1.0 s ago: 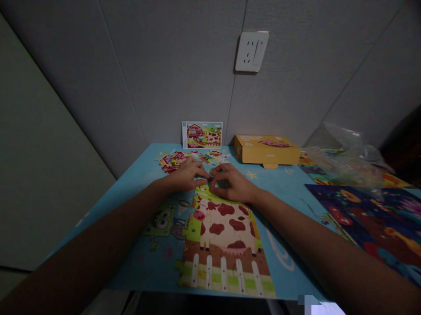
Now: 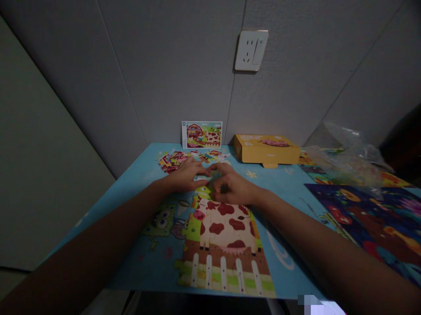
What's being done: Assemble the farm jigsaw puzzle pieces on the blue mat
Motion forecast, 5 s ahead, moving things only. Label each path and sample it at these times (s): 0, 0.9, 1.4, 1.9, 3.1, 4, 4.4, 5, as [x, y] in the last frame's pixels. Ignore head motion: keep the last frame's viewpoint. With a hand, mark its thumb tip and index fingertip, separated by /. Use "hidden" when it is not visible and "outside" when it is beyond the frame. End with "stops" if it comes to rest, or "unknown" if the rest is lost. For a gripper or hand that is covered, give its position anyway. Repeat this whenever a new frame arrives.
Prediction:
assembled cow puzzle section: [225, 226] [224, 216] [225, 211] [229, 220] [229, 220] [229, 220] [230, 223] [238, 217]
red and yellow puzzle piece: hidden hidden hidden hidden [188, 170] [190, 170] [190, 165] [199, 176]
left hand: [207, 183]/[208, 178] [207, 181]/[207, 177] [187, 155]/[186, 153] [160, 153]/[164, 151] [190, 173]/[189, 164] [191, 175]/[188, 169] [192, 167]/[194, 163] [201, 173]/[198, 172]
right hand: [214, 197]/[218, 197] [196, 303]/[180, 272] [206, 272]/[193, 259] [220, 189]/[223, 195] [221, 178]/[224, 184] [219, 180]/[223, 186] [207, 205]/[204, 201] [203, 243]/[199, 230]

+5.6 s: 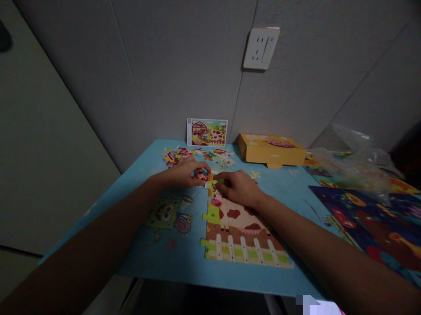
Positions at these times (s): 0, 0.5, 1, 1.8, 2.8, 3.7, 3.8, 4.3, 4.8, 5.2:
left hand: [203, 183]/[209, 174] [202, 188]/[202, 181] [201, 188]/[201, 180] [201, 187]/[200, 181] [203, 189]/[205, 182] [205, 191]/[205, 183] [205, 191]/[205, 183] [204, 190]/[206, 181] stops
right hand: [219, 184]/[213, 179] [219, 186]/[212, 185] [220, 189]/[210, 186] [218, 188]/[212, 179] [220, 189]/[215, 189] stops

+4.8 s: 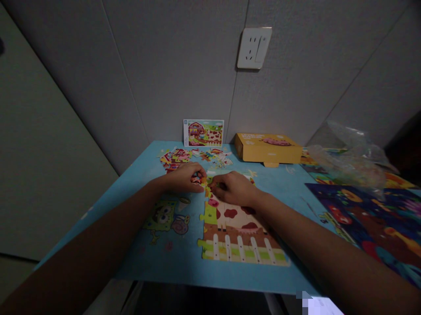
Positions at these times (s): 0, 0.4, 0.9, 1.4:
red and yellow puzzle piece: [197, 179] [197, 179] [194, 182] [200, 193]
left hand: [201, 190]/[204, 179] [201, 190]/[204, 179] [198, 191]/[200, 182] [203, 207]/[202, 192]

